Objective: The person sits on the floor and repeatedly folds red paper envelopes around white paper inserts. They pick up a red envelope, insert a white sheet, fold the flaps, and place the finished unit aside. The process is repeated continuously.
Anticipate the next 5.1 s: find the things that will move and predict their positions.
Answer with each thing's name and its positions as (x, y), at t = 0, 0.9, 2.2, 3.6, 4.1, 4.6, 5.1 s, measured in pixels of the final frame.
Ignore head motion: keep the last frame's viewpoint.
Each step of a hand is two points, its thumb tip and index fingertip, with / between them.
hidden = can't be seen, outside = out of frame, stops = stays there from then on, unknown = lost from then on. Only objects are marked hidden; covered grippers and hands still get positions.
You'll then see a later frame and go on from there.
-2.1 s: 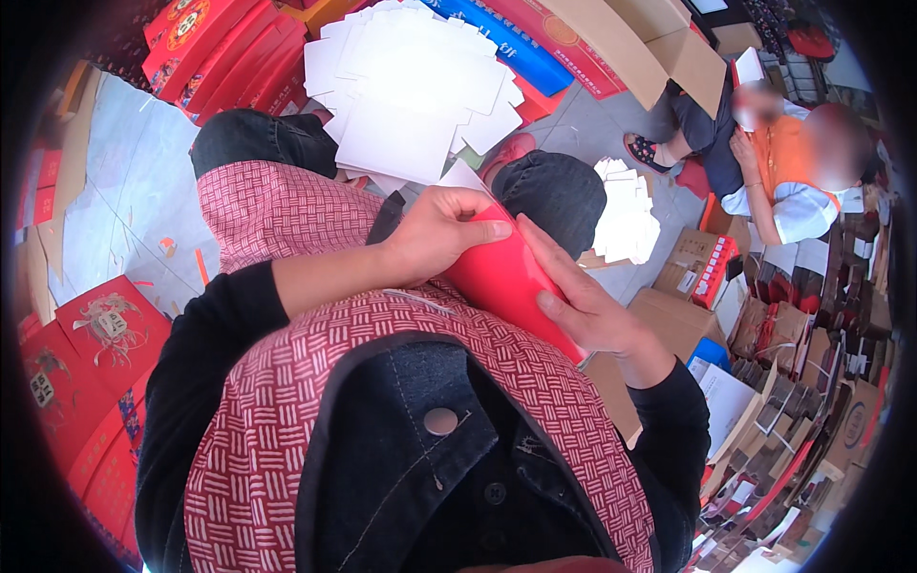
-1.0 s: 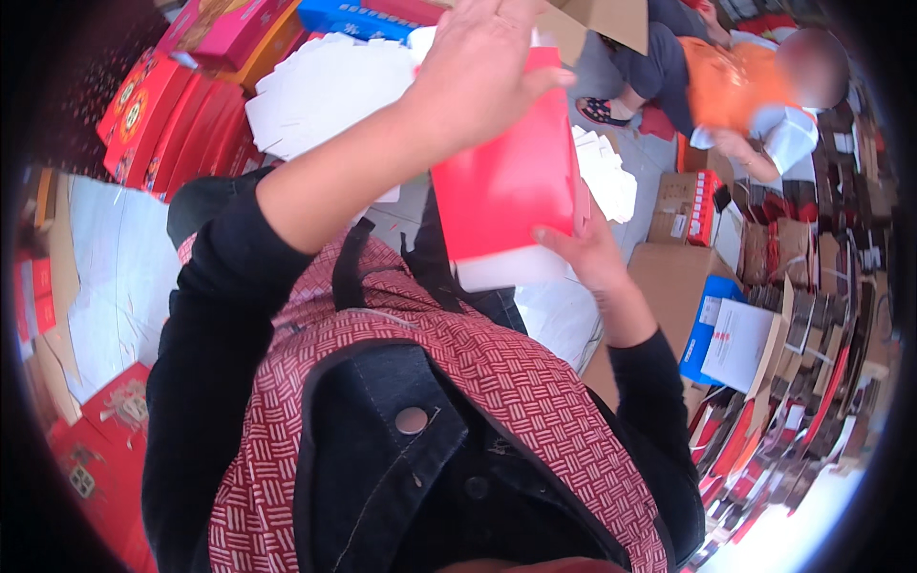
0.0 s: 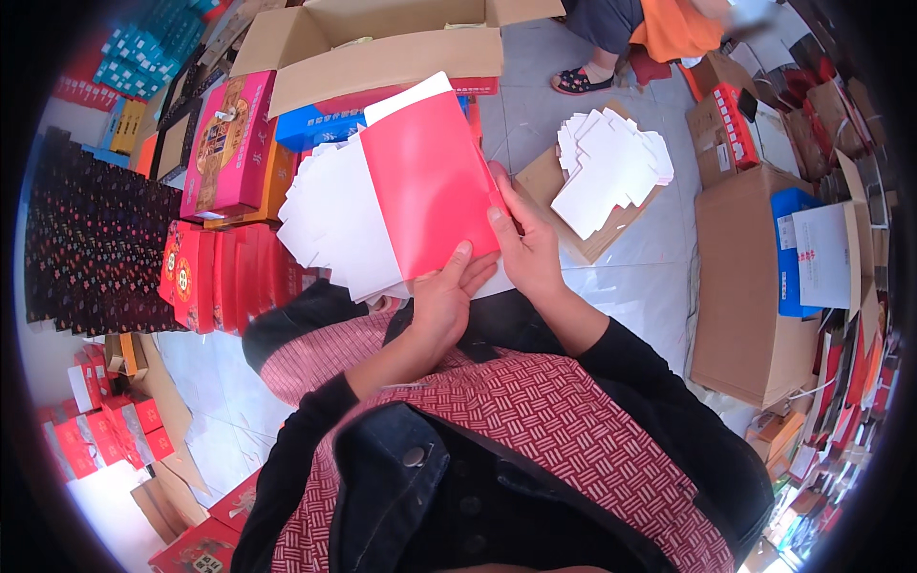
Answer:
red paper box: (430, 183) (425, 184) (435, 188) (475, 181) (493, 236) (489, 247) (488, 258)
left hand: (464, 244)/(469, 234) (463, 244)/(469, 233) (481, 245)/(484, 242) (504, 305)/(506, 279) (454, 194)/(432, 153) (437, 176)/(448, 166) (448, 190)/(453, 178)
right hand: (496, 212)/(500, 178) (499, 208)/(496, 183) (519, 231)/(512, 196) (505, 199)/(516, 153) (533, 167)/(528, 136) (531, 166)/(521, 151) (467, 170)/(467, 168)

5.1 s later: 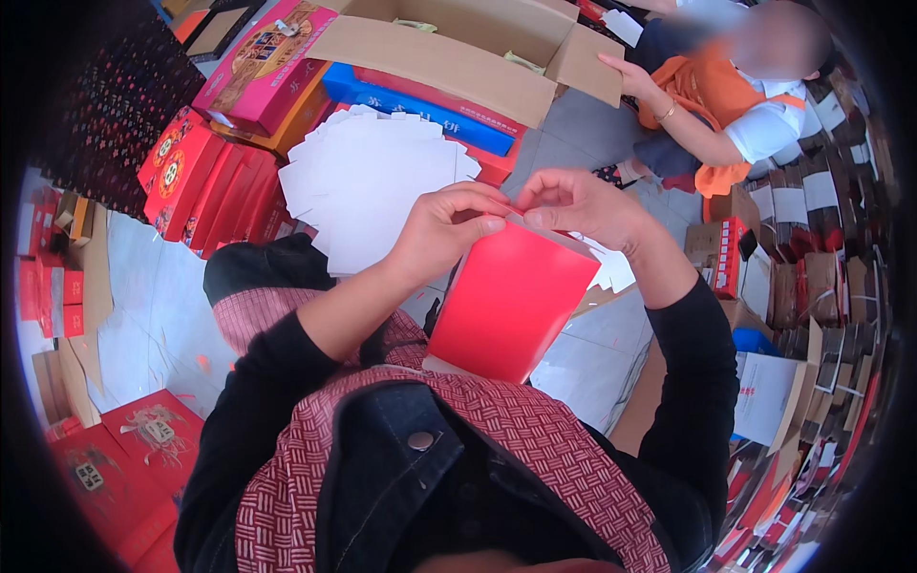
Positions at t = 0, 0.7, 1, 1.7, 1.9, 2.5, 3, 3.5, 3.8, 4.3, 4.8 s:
red paper box: (507, 301) (504, 300) (513, 300) (505, 313) (512, 312) (510, 314) (501, 312) (500, 310) (497, 315) (290, 243) (158, 179)
open cardboard carton: (458, 50) (458, 50) (458, 50) (458, 50) (458, 50) (458, 50) (458, 50) (458, 50) (458, 50) (392, 20) (595, 127)
left hand: (497, 224)/(507, 215) (499, 232)/(504, 197) (493, 231)/(497, 215) (500, 235)/(497, 231) (504, 240)/(503, 233) (537, 253)/(534, 244) (555, 251)/(549, 246) (554, 250)/(549, 245) (556, 251)/(555, 219) (229, 241)/(221, 226) (101, 260)/(116, 237)
right hand: (527, 216)/(522, 212) (528, 228)/(506, 208) (576, 221)/(563, 215) (576, 277)/(575, 251) (594, 264)/(589, 245) (585, 244)/(578, 250) (580, 232)/(569, 235) (581, 242)/(571, 238) (559, 262)/(557, 245) (416, 74)/(431, 43) (725, 114)/(725, 77)

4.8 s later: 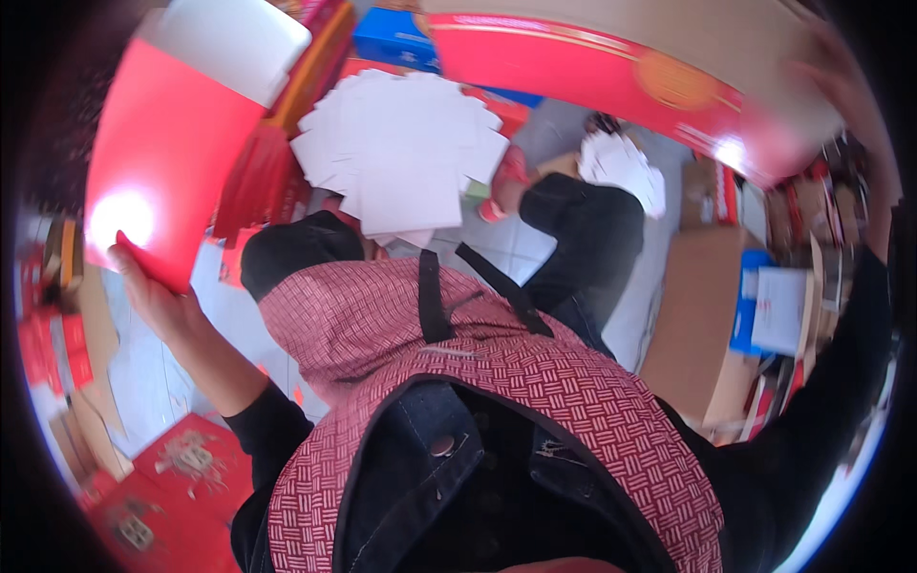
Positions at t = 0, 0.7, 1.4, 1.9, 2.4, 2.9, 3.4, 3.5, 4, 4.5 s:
red paper box: (179, 150) (223, 140) (268, 95) (373, 112) (446, 165) (508, 212) (509, 215) (516, 183) (576, 273) (561, 275)
open cardboard carton: (645, 79) (650, 318) (671, 396) (632, 460) hidden hidden hidden hidden hidden hidden
yellow-green snack packet: hidden hidden (599, 300) (599, 300) (592, 298) (656, 252) (632, 251) hidden hidden hidden
left hand: (113, 253)/(128, 228) (158, 222)/(171, 206) (206, 165)/(206, 156) (312, 129)/(308, 138) (401, 148)/(398, 156) (447, 186)/(459, 201) (432, 203)/(465, 205) (429, 198)/(464, 194) (550, 238)/(544, 195) (554, 194)/(563, 199)
right hand: (751, 74)/(747, 47) (621, 281)/(638, 258) (679, 390)/(689, 386) (597, 307)/(616, 311) (584, 296)/(590, 298) (673, 270)/(657, 213) (648, 271)/(667, 198) (664, 251)/(704, 182) (593, 290)/(635, 248) (612, 240)/(608, 227)

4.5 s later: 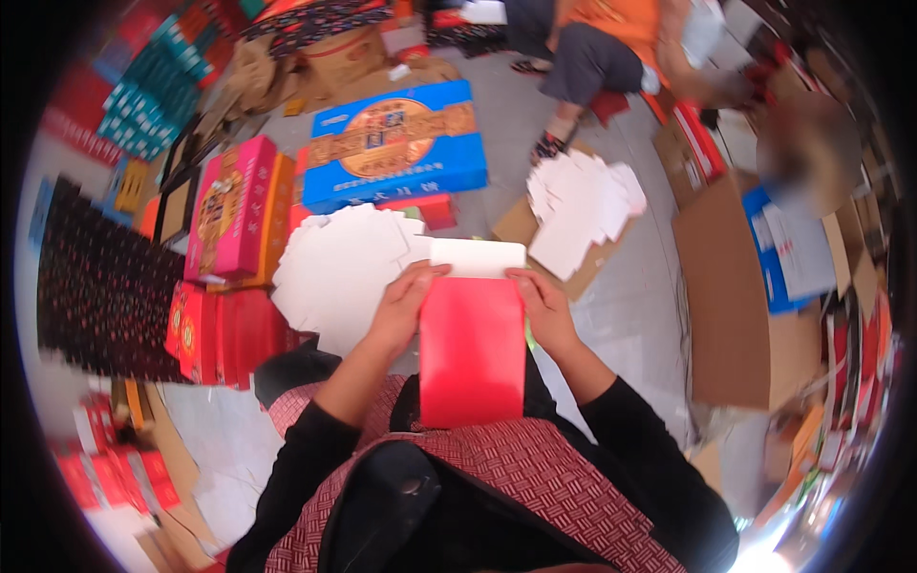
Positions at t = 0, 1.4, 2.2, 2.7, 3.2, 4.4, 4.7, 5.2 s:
left hand: (426, 274)/(447, 270) (448, 282)/(454, 269) (435, 296)/(433, 279) (427, 285)/(442, 283) (428, 275)/(445, 273) (443, 299)/(428, 262) (444, 298)/(436, 268) (438, 294)/(441, 279)
right hand: (521, 282)/(515, 269) (475, 254)/(473, 264) (525, 276)/(517, 277) (531, 278)/(521, 281) (493, 273)/(474, 250) (450, 277)/(445, 276) (452, 280)/(445, 279) (519, 262)/(507, 260)

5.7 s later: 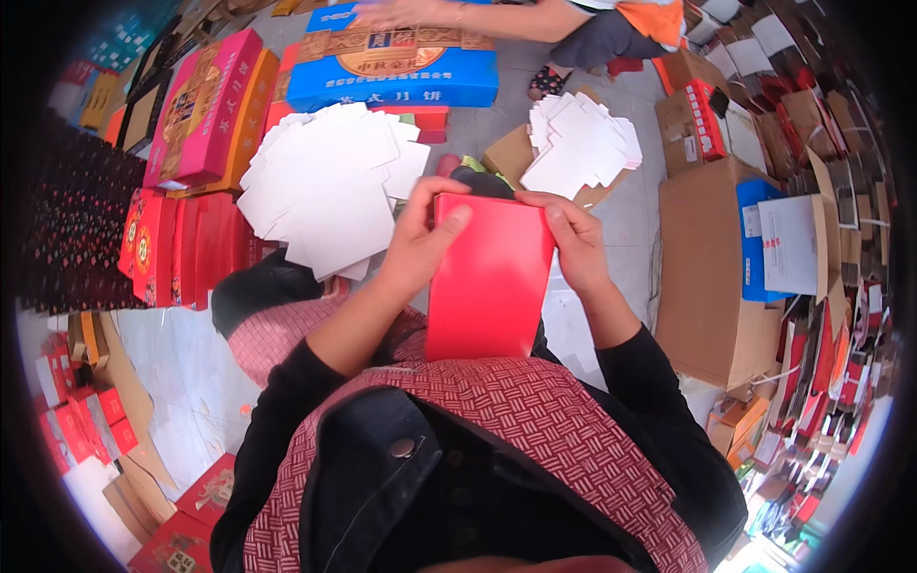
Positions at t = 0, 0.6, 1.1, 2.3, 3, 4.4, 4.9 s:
red paper box: (489, 278) (483, 277) (423, 127) (242, 315) hidden (226, 314) (226, 314)
green snack packet: hidden hidden hidden hidden (509, 264) (467, 265) (467, 265)
left hand: (464, 207)/(464, 194) (463, 205)/(465, 205) (296, 230)/(300, 183) (236, 331)/(244, 342) (350, 263)/(344, 219) (343, 255)/(334, 244) (345, 260)/(341, 255)
right hand: (553, 202)/(528, 197) (540, 225)/(524, 202) (413, 218)/(394, 174) (576, 215)/(577, 215) (497, 270)/(524, 263) (362, 238)/(364, 232) (352, 219)/(355, 214)

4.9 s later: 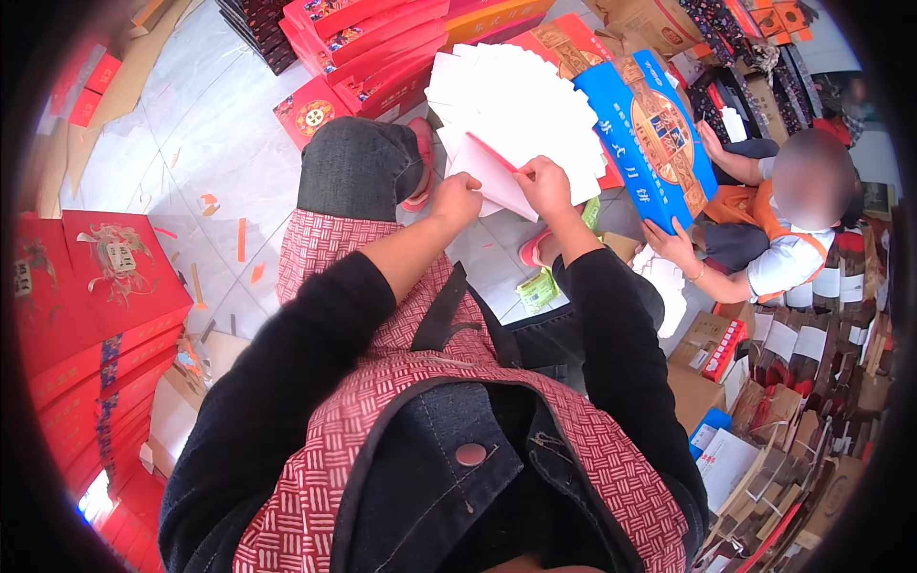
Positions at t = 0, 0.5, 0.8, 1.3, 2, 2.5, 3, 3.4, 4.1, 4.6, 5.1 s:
flat red and white box blank: (494, 175) (489, 182) (486, 185) (485, 189) (581, 135) (498, 199) (565, 305) (570, 337) (562, 426) (591, 363) (576, 373)
flat white box blank: hidden (439, 169) (441, 169) (438, 165) (453, 188) (457, 216) (457, 216) (457, 216) (457, 216) hidden hidden
left hand: (476, 195)/(474, 188) (485, 163)/(483, 171) (477, 170)/(478, 175) (476, 172)/(476, 179) (447, 183)/(448, 186) (495, 171)/(494, 155) (442, 300)/(436, 275) (543, 391)/(532, 359) (518, 505)/(540, 464) (571, 383)/(612, 340) (539, 334)/(552, 313)
right hand: (516, 177)/(521, 177) (487, 186)/(501, 190) (486, 184)/(489, 187) (484, 192)/(489, 195) (611, 126)/(613, 132) (546, 209)/(548, 206) (628, 206)/(608, 214) (643, 282)/(643, 255) (625, 324)/(623, 339) (627, 329)/(623, 321) (626, 353)/(603, 346)

